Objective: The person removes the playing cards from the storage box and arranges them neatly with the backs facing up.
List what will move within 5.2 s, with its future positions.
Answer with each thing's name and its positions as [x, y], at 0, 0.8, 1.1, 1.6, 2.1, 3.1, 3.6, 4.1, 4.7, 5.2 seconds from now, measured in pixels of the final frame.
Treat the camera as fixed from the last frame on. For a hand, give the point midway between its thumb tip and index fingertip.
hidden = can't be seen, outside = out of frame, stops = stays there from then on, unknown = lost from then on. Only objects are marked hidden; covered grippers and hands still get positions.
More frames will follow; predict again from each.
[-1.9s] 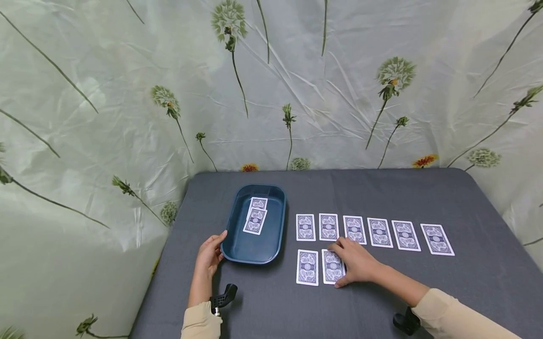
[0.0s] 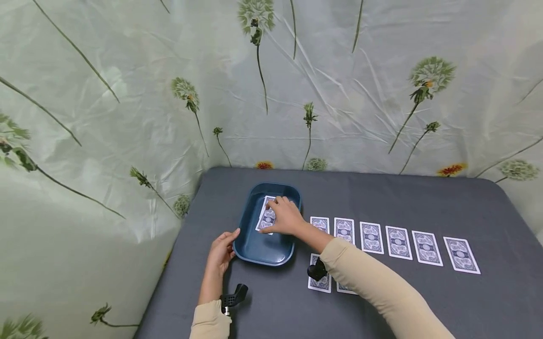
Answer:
blue-backed playing card: [266, 220] [264, 223] [264, 225] [280, 214] [300, 218] [386, 278] [381, 276] stops
right hand: [262, 222] [265, 224] [263, 227] [277, 216] [297, 219] [382, 280] [377, 278] [361, 255] [313, 219] [281, 214]

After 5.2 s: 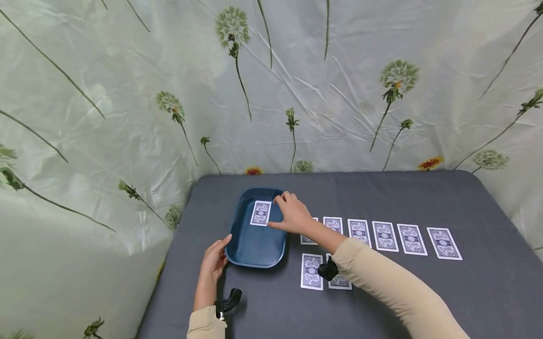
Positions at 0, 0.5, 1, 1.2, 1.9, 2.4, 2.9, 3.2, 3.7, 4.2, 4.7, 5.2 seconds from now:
blue-backed playing card: [261, 213] [260, 213] [259, 213] [259, 214] [257, 218] [254, 215] [295, 204] [331, 205] [362, 214] [398, 268] [396, 274] [395, 275]
right hand: [268, 216] [256, 219] [256, 216] [256, 217] [258, 220] [253, 215] [293, 205] [330, 206] [362, 217] [396, 270] [391, 273] [336, 228]

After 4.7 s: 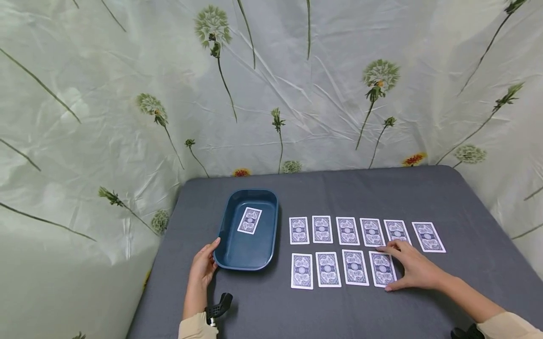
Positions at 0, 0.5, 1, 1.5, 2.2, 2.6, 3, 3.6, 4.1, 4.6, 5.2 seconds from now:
blue-backed playing card: [249, 220] [249, 220] [249, 220] [249, 220] [246, 222] [245, 224] [243, 222] [265, 211] [326, 212] [355, 212] [415, 265]
right hand: [378, 269] [324, 227] [268, 205] [243, 215] [246, 226] [246, 226] [243, 224] [265, 212] [326, 214] [357, 216] [414, 270]

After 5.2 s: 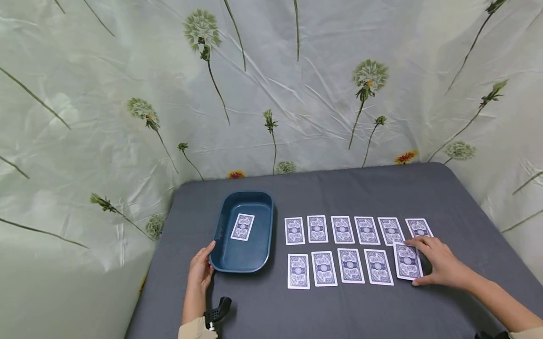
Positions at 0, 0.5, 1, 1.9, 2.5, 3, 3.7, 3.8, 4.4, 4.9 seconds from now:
blue-backed playing card: [243, 227] [243, 227] [243, 227] [243, 227] [238, 226] [238, 226] [238, 229] [238, 230] [236, 233] [247, 216]
right hand: [408, 266] [408, 274] [407, 273] [263, 214] [236, 227] [237, 229] [236, 230] [236, 230] [233, 235] [241, 218]

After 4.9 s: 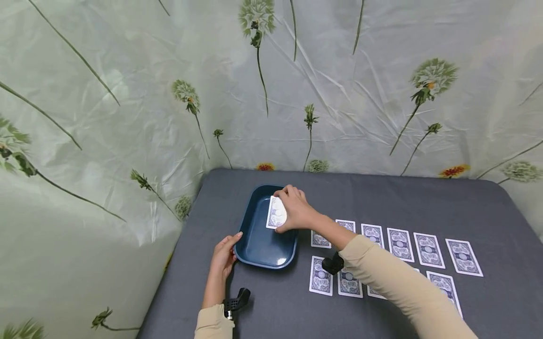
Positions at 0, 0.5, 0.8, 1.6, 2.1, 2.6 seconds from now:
blue-backed playing card: [277, 213] [347, 210] [367, 215] [470, 276] [482, 300] [485, 302]
right hand: [272, 214] [342, 211] [362, 217] [463, 280] [476, 304] [480, 307]

